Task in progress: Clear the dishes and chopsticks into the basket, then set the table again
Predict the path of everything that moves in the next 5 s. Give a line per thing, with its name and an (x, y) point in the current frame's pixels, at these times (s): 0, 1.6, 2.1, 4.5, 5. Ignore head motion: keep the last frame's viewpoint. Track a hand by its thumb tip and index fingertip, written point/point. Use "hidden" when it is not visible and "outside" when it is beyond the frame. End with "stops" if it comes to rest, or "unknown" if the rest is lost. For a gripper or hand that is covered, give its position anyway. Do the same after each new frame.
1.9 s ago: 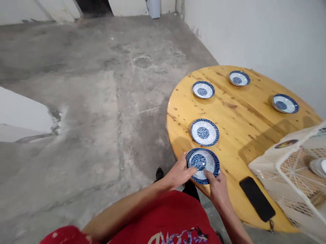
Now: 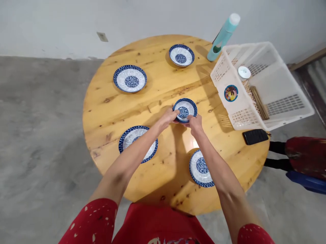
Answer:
blue and white patterned bowl: (184, 110) hidden (209, 167) stops
blue and white patterned bowl: hidden hidden (189, 107) (161, 121) (141, 146)

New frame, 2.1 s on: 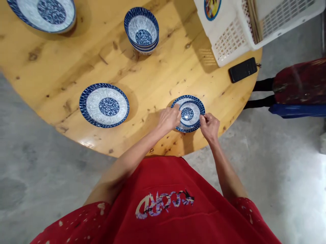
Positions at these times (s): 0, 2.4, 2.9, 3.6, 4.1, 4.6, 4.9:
blue and white patterned bowl: (142, 28) (109, 63) (107, 107) stops
left hand: (180, 111)/(178, 111) (85, 70)/(87, 81) (88, 116)/(90, 122) (70, 118)/(78, 127) (63, 152)/(72, 153) (104, 186)/(110, 186) (96, 198)/(104, 196)

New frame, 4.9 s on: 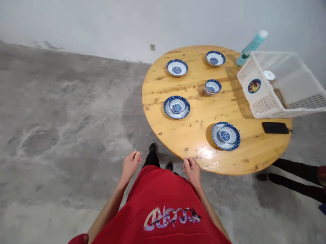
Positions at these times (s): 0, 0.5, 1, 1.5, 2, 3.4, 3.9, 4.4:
blue and white patterned bowl: (213, 87) (213, 87) (213, 87) (213, 87) (213, 87) (212, 87) (196, 73) (181, 60)
left hand: (140, 153)/(141, 158) (100, 138)/(103, 142) (99, 103)/(102, 107) (123, 78)/(123, 83) (150, 60)/(150, 64) (188, 54)/(186, 57) (196, 59)/(192, 63) (180, 49)/(180, 55)
right hand: (185, 159)/(184, 163) (144, 130)/(144, 134) (126, 112)/(125, 115) (135, 86)/(133, 88) (158, 74)/(156, 77) (209, 88)/(209, 91) unknown

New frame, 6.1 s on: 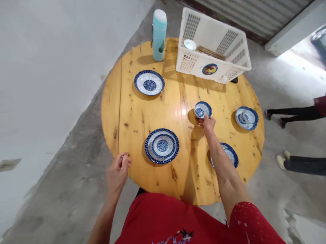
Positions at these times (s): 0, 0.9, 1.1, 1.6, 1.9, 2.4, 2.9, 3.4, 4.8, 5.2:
blue and white patterned bowl: (203, 110) (161, 176) (152, 195) (146, 222) (112, 212) (45, 182) (86, 131) (121, 105) (148, 82) (150, 81)
left hand: (127, 156)/(128, 154) (157, 177)/(156, 173) (146, 195)/(148, 193) (137, 224)/(139, 223) (102, 216)/(109, 211) (35, 184)/(45, 186) (76, 132)/(79, 137) (111, 103)/(110, 106) (141, 73)/(139, 78) (128, 61)/(130, 67)
right hand: (202, 112)/(201, 115) (172, 175)/(172, 177) (164, 191)/(164, 193) (160, 209)/(160, 212) (132, 202)/(133, 204) (71, 180)/(72, 184) (102, 136)/(102, 141) unknown

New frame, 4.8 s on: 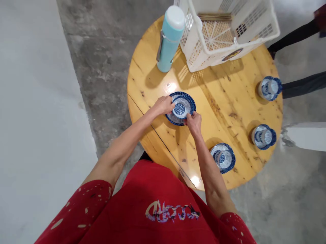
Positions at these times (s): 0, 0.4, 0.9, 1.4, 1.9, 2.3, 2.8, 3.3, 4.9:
left hand: (173, 105)/(172, 109) (164, 105)/(163, 108) (169, 142)/(171, 142) (179, 165)/(179, 163) (234, 227)/(231, 225) (250, 221)/(247, 220) (270, 190)/(268, 191) (294, 187)/(289, 187) (319, 120)/(315, 122)
right hand: (188, 115)/(188, 116) (199, 120)/(197, 119) (185, 160)/(181, 157) (203, 188)/(198, 180) (230, 240)/(224, 229) (242, 236)/(235, 227) (271, 217)/(260, 211) (289, 201)/(277, 195) (315, 133)/(305, 132)

